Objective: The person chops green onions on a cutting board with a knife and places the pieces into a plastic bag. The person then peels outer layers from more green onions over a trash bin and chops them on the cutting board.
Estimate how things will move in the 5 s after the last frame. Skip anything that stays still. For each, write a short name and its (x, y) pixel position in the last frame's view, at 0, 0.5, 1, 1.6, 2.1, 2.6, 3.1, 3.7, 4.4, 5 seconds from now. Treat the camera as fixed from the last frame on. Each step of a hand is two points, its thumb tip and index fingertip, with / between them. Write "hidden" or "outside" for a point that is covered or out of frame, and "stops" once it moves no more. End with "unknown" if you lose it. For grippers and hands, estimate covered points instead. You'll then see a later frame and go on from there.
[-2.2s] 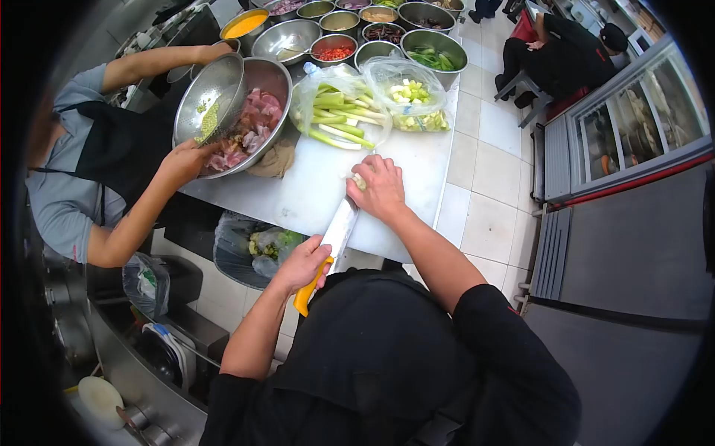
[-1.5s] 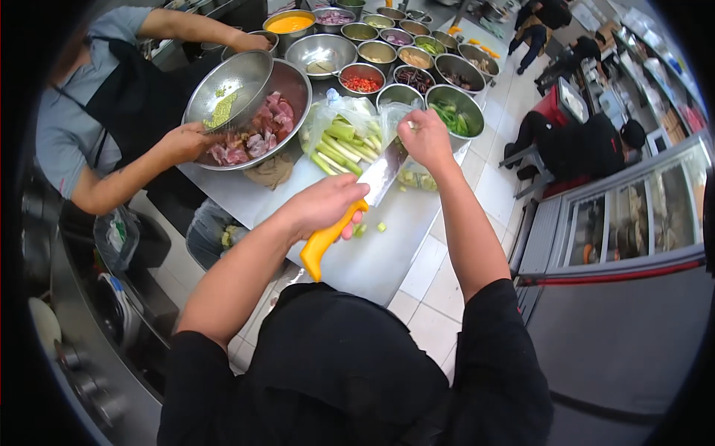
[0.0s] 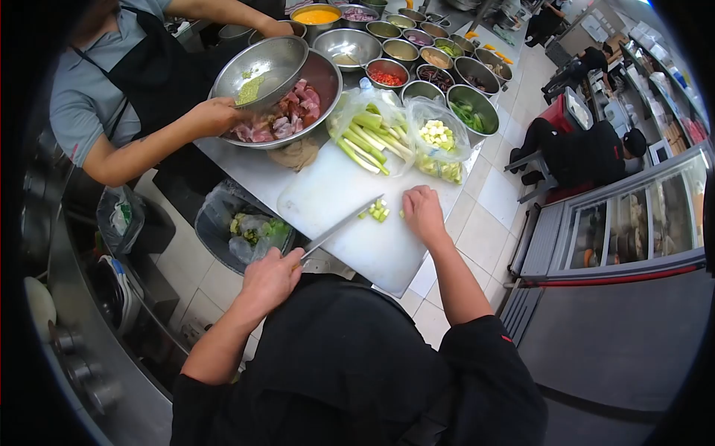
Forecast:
yellow-handled chef's knife: (324, 237) (318, 250) (360, 249) (317, 253) (329, 246) (310, 264) (306, 266) (304, 264) (297, 252) (297, 252)
small pile of chopped green onion: (378, 211) (373, 213) (417, 183) hidden hidden hidden hidden hidden hidden hidden
bunch of green onion stalks: hidden hidden hidden hidden hidden hidden (376, 140) (375, 136) (360, 205) (360, 205)
left hand: (298, 271)/(297, 254) (303, 264)/(306, 268) (360, 252)/(350, 257) (308, 273)/(306, 279) (315, 265)/(311, 271) (301, 286)/(300, 291) (297, 287)/(296, 292) (295, 286)/(294, 291) (293, 278)/(285, 269) (292, 278)/(284, 268)
right hand: (404, 200)/(405, 196) (358, 211)/(382, 194) (414, 178)/(415, 169) (399, 196)/(398, 191) (436, 126)/(438, 116) (362, 155)/(366, 148) (382, 165)/(386, 158) (375, 148)/(381, 150) (365, 174)/(375, 164) (391, 165)/(388, 153)

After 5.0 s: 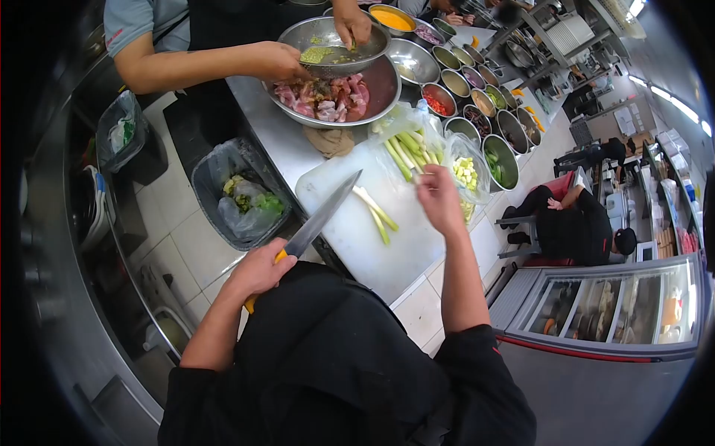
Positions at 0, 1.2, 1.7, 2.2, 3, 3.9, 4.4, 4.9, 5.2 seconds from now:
yellow-handled chef's knife: (305, 236) (314, 232) (319, 226) (324, 231) (334, 234) (351, 231) (361, 238) (360, 246) (373, 245)
bunch of green onion stalks: (377, 213) (378, 208) (381, 206) (379, 225) (378, 228) (381, 230) (385, 237) (387, 242) (394, 244)
left hand: (293, 260)/(285, 248) (304, 258)/(296, 236) (307, 250)/(305, 229) (299, 256)/(305, 236) (294, 263)/(321, 233) (317, 255)/(346, 227) (327, 257)/(359, 230) (326, 270)/(355, 242) (339, 267)/(369, 238)
right hand: (422, 186)/(423, 174) (383, 207)/(386, 198) (375, 215)/(385, 198) (375, 232)/(385, 216) (372, 230)/(378, 216) (376, 234)/(383, 221) (383, 240)/(391, 227) (385, 248)/(392, 235) (394, 249)/(399, 239)

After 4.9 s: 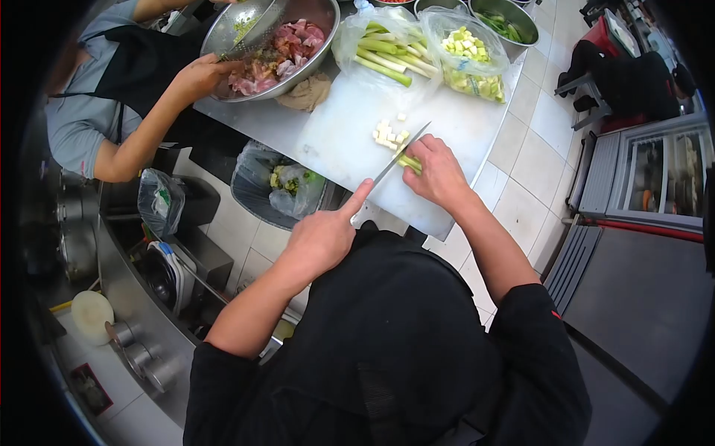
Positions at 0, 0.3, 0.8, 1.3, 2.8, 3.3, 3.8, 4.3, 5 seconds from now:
yellow-handled chef's knife: (372, 184) (382, 177) (391, 194) (404, 195) (433, 175) (337, 176) (351, 192) (371, 203) (407, 129)
bunch of green onion stalks: (411, 164) (417, 163) (425, 171) (433, 173) (441, 170) hidden hidden hidden hidden
pile of chopped green onion: (389, 135) (389, 135) (389, 135) (389, 135) (389, 135) (383, 141) (381, 155) (389, 135) (451, 43)
left hand: (345, 226)/(364, 182) (354, 218)/(375, 172) (364, 234)/(383, 188) (383, 237)/(395, 193) (412, 216)/(425, 172) (327, 213)/(329, 178) (347, 213)/(343, 188) (367, 219)/(368, 194) (415, 135)/(409, 113)
right hand: (412, 171)/(412, 153) (419, 168)/(420, 154) (426, 176)/(426, 163) (433, 179)/(436, 164) (439, 186)/(446, 170) (397, 180)/(415, 123) (369, 172)/(387, 118) (388, 134)/(393, 123) (460, 13)/(463, 14)

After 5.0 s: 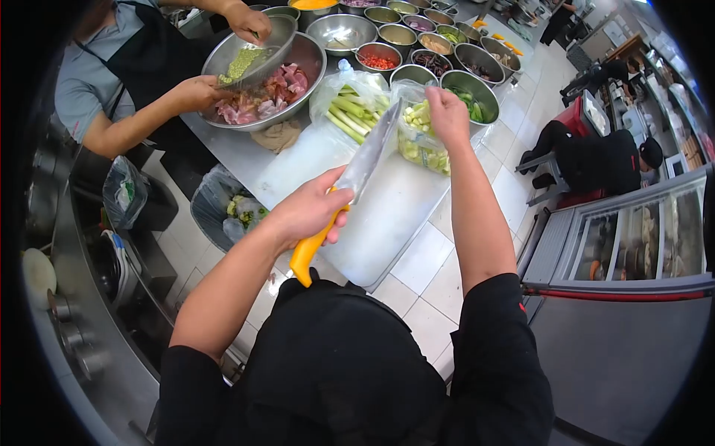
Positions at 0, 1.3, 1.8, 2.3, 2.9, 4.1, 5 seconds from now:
yellow-handled chef's knife: (350, 187) (305, 245) (300, 229) (274, 260) (274, 254) (284, 185) (284, 185)
thick green onion stalk: hidden hidden hidden (342, 123) (344, 185) (284, 201) (203, 229)
slender green onion stalk: hidden hidden hidden (333, 129) (333, 195) (342, 197) (342, 197)
left hand: (353, 193)/(355, 174) (293, 255)/(298, 261) (287, 245)/(292, 249) (268, 282)/(270, 287) (269, 279)/(271, 278) (286, 210)/(287, 206) (193, 227)/(196, 218)
right hand: (425, 90)/(430, 90) (345, 189)/(350, 180) (416, 111)/(420, 99) (344, 141)/(358, 127) (349, 208)/(362, 197) (308, 218)/(309, 210) (201, 213)/(206, 215)

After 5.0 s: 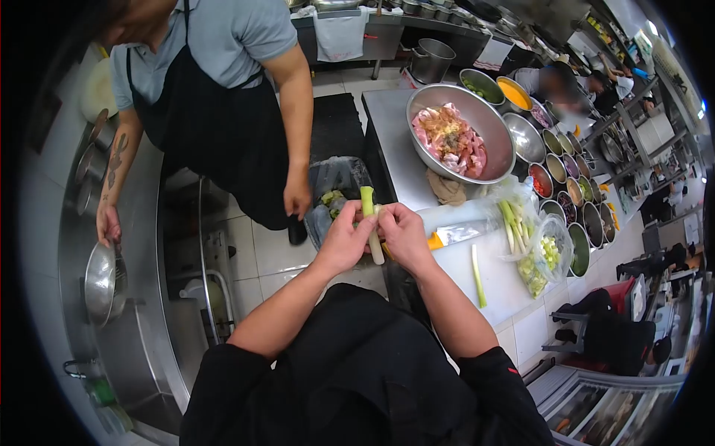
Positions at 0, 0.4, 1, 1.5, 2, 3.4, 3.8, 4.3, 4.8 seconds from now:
yellow-handled chef's knife: (447, 236) (447, 236) (447, 236) (447, 236) (447, 236) (448, 239) (442, 235) (412, 259) (411, 255)
thick green onion stalk: (371, 223) (341, 208) (339, 201) (353, 218) (348, 215) (497, 246) (477, 260) (481, 274) (481, 274)
green onion stalk: hidden hidden hidden hidden hidden hidden hidden (520, 222) (503, 281)
left hand: (370, 217)/(372, 210) (335, 195)/(340, 196) (334, 189)/(339, 186) (351, 204)/(355, 196) (350, 199)/(347, 190) (420, 254)/(417, 242) (428, 257)/(438, 241) (390, 282)/(399, 261) (395, 285)/(393, 263)
right hand: (380, 209)/(377, 213) (384, 206)/(375, 208) (357, 231)/(354, 227) (362, 246)/(356, 244) (366, 236)/(362, 229) (491, 243)/(489, 236) (476, 264)/(483, 255) (509, 215)/(515, 209) (504, 292)/(504, 290)

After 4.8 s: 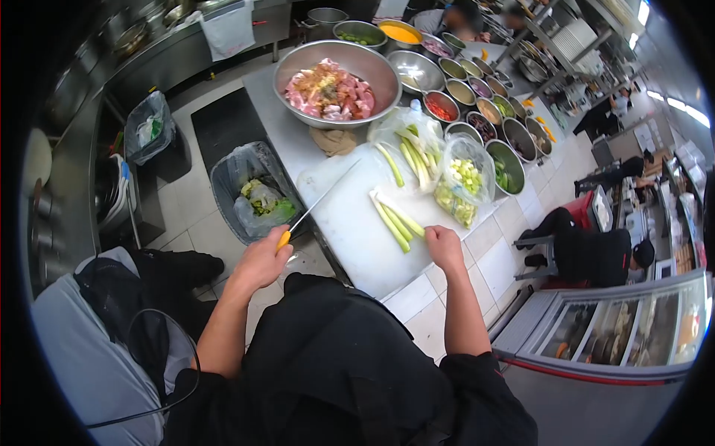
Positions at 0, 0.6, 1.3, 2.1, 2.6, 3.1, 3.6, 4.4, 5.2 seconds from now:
yellow-handled chef's knife: (304, 216) (310, 236) (305, 227) (303, 227) (306, 225) (324, 240) (333, 231) (344, 229) (355, 237)
thick green onion stalk: (394, 219) (385, 210) (383, 227) (383, 227) (383, 227) (378, 227) (377, 226) (379, 225) (386, 228)
slender green onion stalk: (390, 223) (380, 213) (380, 234) (380, 234) (380, 234) (372, 231) (370, 229) (372, 229) (379, 230)
green onion stalk: (404, 216) (395, 208) (390, 215) (394, 222) (394, 222) (389, 225) (392, 222) (394, 218) (403, 222)
curved green onion stalk: (391, 163) (391, 163) (391, 163) (399, 159) (397, 217) (388, 221) (384, 220) (387, 221) (395, 225)
left hand: (287, 251)/(283, 229) (296, 263)/(292, 248) (292, 260)/(295, 239) (285, 259)/(290, 238) (290, 254)/(295, 233) (315, 263)/(311, 249) (311, 258)/(331, 227) (310, 256)/(341, 225) (325, 265)/(353, 236)
right hand: (426, 230)/(427, 228) (386, 219)/(395, 205) (384, 218)/(387, 209) (404, 177)/(405, 167) (396, 234)/(402, 216) (375, 238)/(389, 216) (374, 229)/(383, 213) (380, 229)/(389, 216) (389, 229)/(393, 220)

